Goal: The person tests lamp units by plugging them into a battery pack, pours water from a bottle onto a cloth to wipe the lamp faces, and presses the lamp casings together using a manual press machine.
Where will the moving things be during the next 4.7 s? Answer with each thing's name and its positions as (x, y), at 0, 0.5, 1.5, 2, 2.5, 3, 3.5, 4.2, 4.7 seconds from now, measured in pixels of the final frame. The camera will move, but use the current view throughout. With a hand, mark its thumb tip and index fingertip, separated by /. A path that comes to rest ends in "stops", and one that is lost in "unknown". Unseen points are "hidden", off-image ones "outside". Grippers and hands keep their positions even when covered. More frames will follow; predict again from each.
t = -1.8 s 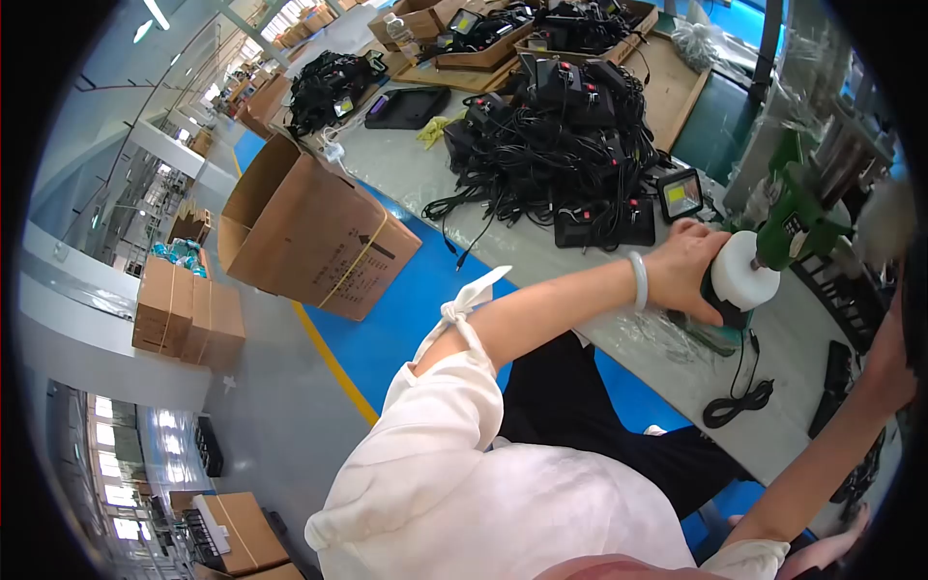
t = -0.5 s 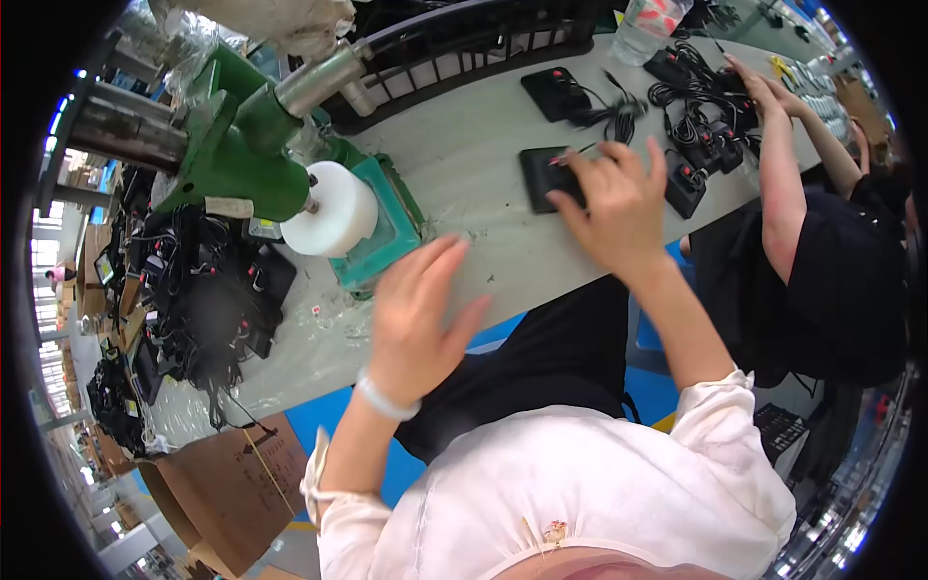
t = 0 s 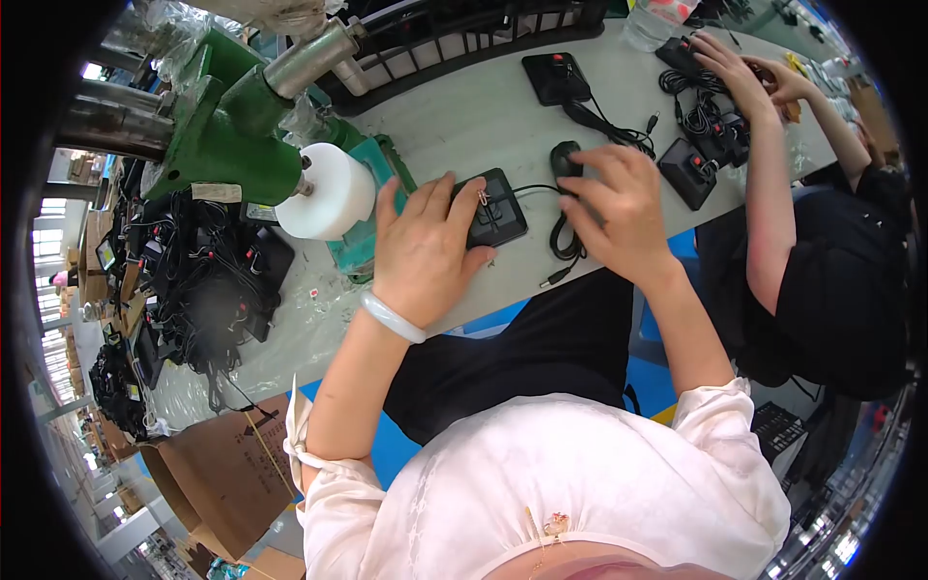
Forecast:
black lamp unit with cable: (489, 209) (489, 209) (356, 224) (368, 217) (355, 223) (208, 287) hidden hidden hidden
black lamp unit with cable: (687, 171) (687, 171) (687, 171) (687, 171) (687, 171) (687, 171) (687, 171) (527, 221) (525, 145)
plastic-wrapped press lever: (276, 12) hidden hidden hidden (453, 177) hidden hidden outside outside
left hand: (478, 251)/(476, 184) (488, 254)/(462, 185) (357, 247)/(329, 203) (365, 236)/(337, 188) (353, 255)/(294, 180) (220, 310)/(154, 275) (253, 293)/(217, 265) (510, 267)/(499, 198) (515, 234)/(437, 121)
right hand: (579, 196)/(574, 173) (517, 230)/(500, 187) (376, 218)/(377, 177) (418, 65)/(434, 25) outside/(257, 138) (610, 240)/(586, 212) (619, 202)/(606, 184) (687, 119)/(673, 98) (675, 119)/(669, 94)

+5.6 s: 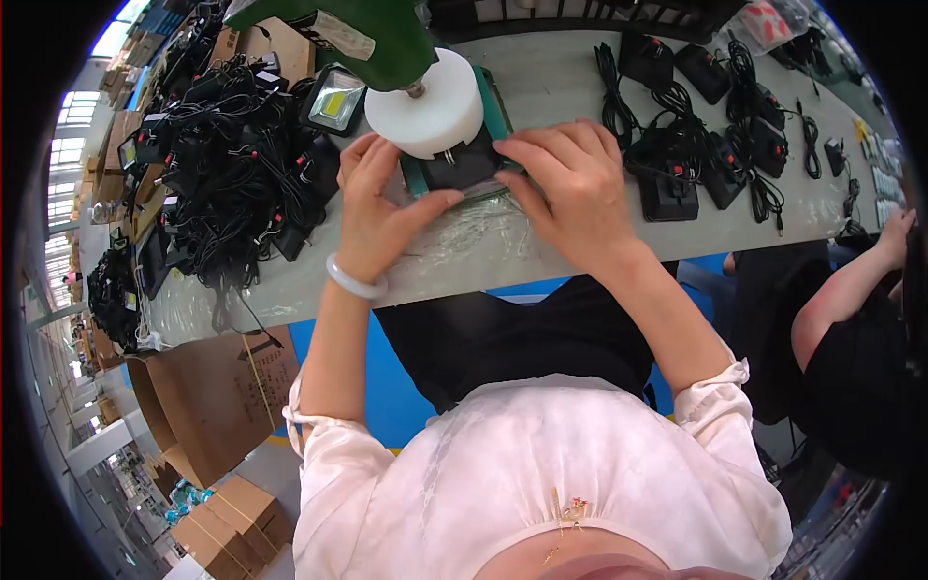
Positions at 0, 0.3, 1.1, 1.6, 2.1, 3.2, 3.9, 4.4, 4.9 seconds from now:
black lamp unit with cable: (457, 159) (444, 148) (447, 150) (432, 170) (337, 185) (80, 192) hidden hidden hidden
black lamp unit with cable: (668, 193) (668, 193) (668, 193) (668, 193) (552, 214) (618, 236) (596, 222) (639, 223) (636, 186)
left hand: (451, 201)/(419, 139) (432, 167)/(413, 115) (438, 179)/(384, 92) (452, 190)/(391, 94) (346, 228)/(262, 132) (88, 191)/(78, 192) (556, 256)/(555, 203) (595, 260)/(592, 195) (596, 235)/(595, 158)
right hand: (512, 179)/(508, 155) (497, 152)/(486, 125) unknown

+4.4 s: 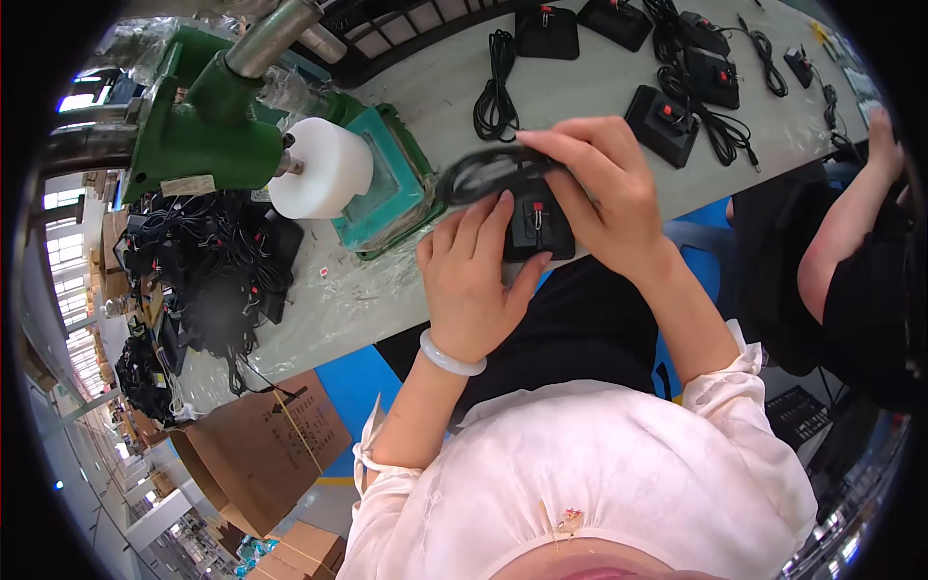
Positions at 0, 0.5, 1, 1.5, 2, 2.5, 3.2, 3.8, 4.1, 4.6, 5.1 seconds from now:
black lamp unit with cable: (535, 222) (529, 181) (488, 233) (358, 203) (358, 204) (367, 194) (368, 205) (139, 247) stops
black lamp unit with cable: (547, 32) (547, 32) (547, 32) (547, 32) (547, 32) (547, 32) (547, 32) (536, 22) (496, 90) (528, 120) (474, 215)
left hand: (535, 262)/(506, 198) (528, 236)/(496, 160) (489, 293)/(435, 208) (366, 231)/(330, 187) (365, 225)/(329, 175) (350, 221)/(305, 161) (373, 236)/(294, 170) (144, 274)/(119, 272) (321, 269)/(310, 239) (508, 141)/(486, 88) (472, 267)/(424, 185)
right hand: (546, 175)/(537, 151) (606, 218)/(578, 193) (559, 235)/(542, 212) (385, 188)/(372, 158) (387, 190)/(374, 161) outside (431, 132)/(437, 76) (499, 46)/(508, 32) (498, 158)/(493, 126) (600, 214)/(600, 216) (518, 233)/(493, 182)

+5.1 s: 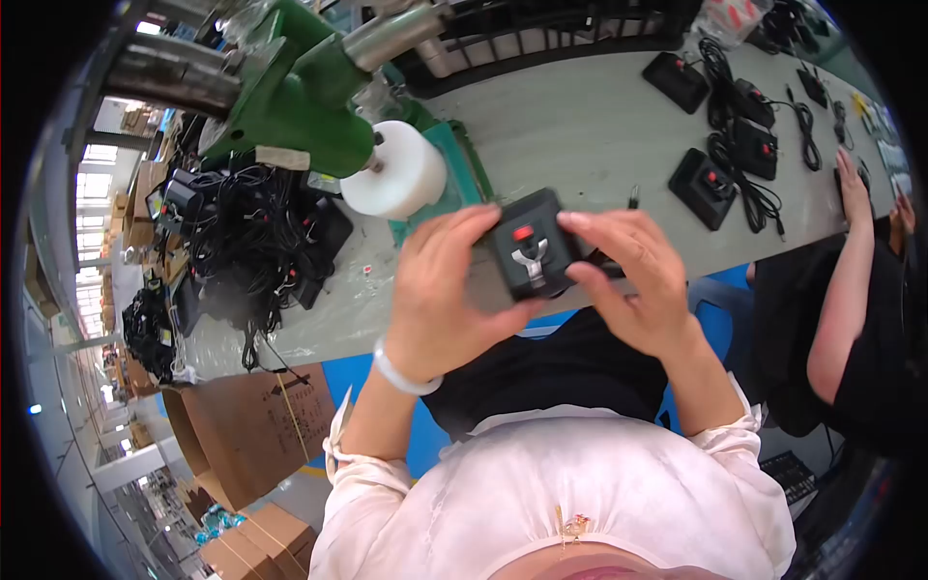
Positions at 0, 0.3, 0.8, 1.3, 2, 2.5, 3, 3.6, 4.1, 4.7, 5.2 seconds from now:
black lamp unit with cable: (534, 246) (433, 225) (426, 208) (428, 207) (438, 307) (230, 254) (179, 201) hidden hidden hidden hidden
black lamp unit with cable: (703, 188) (703, 188) (703, 188) (703, 188) (703, 188) (703, 188) (703, 188) (645, 223) (597, 202) (429, 236) (424, 208)
left hand: (523, 293)/(498, 211) (427, 258)/(398, 204) (419, 225)/(391, 170) (412, 253)/(354, 187) (454, 341)/(365, 259) (230, 300)/(219, 268) (197, 204)/(166, 205) (318, 269)/(290, 242) (596, 248)/(577, 173) (436, 282)/(396, 217) (417, 228)/(392, 174)
right hand: (572, 270)/(564, 223) (470, 227)/(457, 196) (459, 196)/(443, 167) outside/(212, 74) (469, 263)/(463, 239) (491, 324)/(477, 308) (553, 301)/(544, 295) (671, 267)/(678, 242) (678, 224)/(677, 203) (489, 259)/(471, 230) (468, 222)/(449, 188)

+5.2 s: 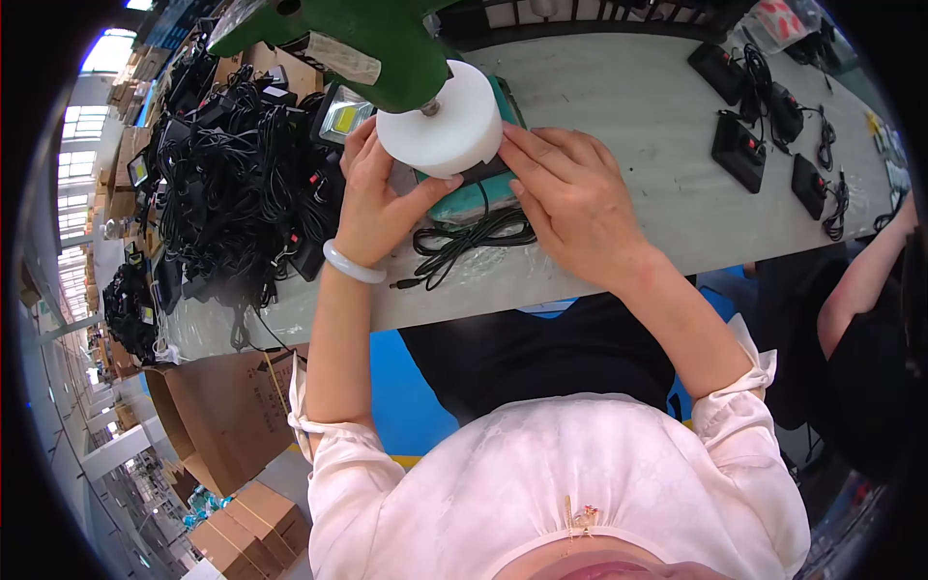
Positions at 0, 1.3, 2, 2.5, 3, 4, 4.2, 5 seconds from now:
black lamp unit with cable: (467, 167) (459, 176) (457, 184) stops
left hand: (454, 189)/(428, 126) (462, 172)/(426, 117) (405, 181)/(377, 108) (297, 186)/(259, 162) outside outside outside (228, 325)/(171, 317)
right hand: (521, 186)/(504, 146) (512, 204)/(498, 144) unknown

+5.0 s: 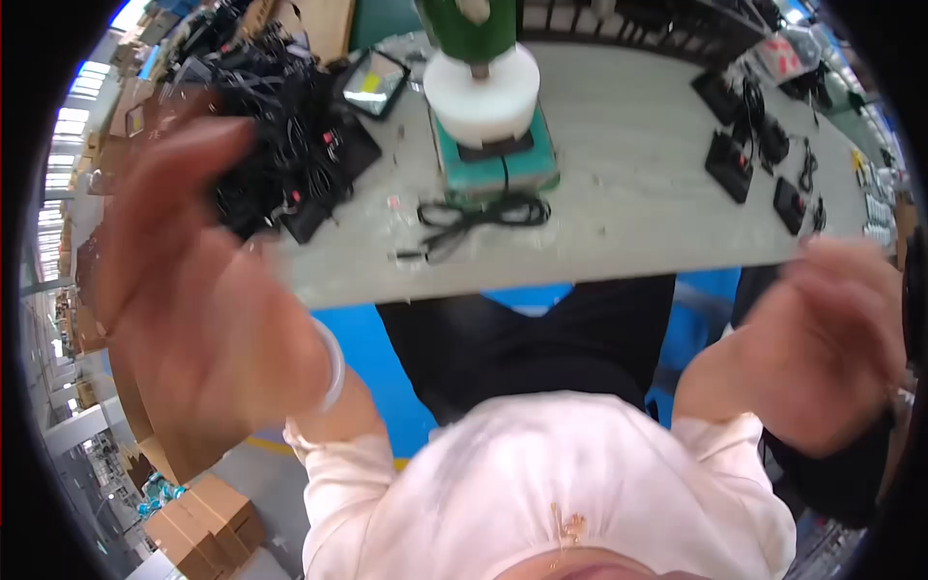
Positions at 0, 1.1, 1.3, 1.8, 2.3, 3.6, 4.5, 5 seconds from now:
black lamp unit with cable: (494, 145) (132, 120) hidden hidden hidden hidden hidden hidden
black lamp unit with cable: (729, 165) (729, 165) (735, 166) (687, 123) (646, 188) (658, 214) (492, 156) (494, 148)
left hand: (273, 200)/(211, 164) (138, 128)/(115, 125) (131, 145)/(107, 142) (678, 156)/(699, 95) (647, 220)/(648, 156) (647, 250)/(658, 181) (477, 187)/(465, 118) (486, 157)/(464, 91)
right hand: (842, 335)/(863, 343) (660, 197)/(667, 183) (756, 177)/(767, 161) (755, 160)/(767, 152) (736, 199)/(749, 186) (737, 225)/(743, 202) (545, 173)/(538, 135) (543, 163)/(530, 120)

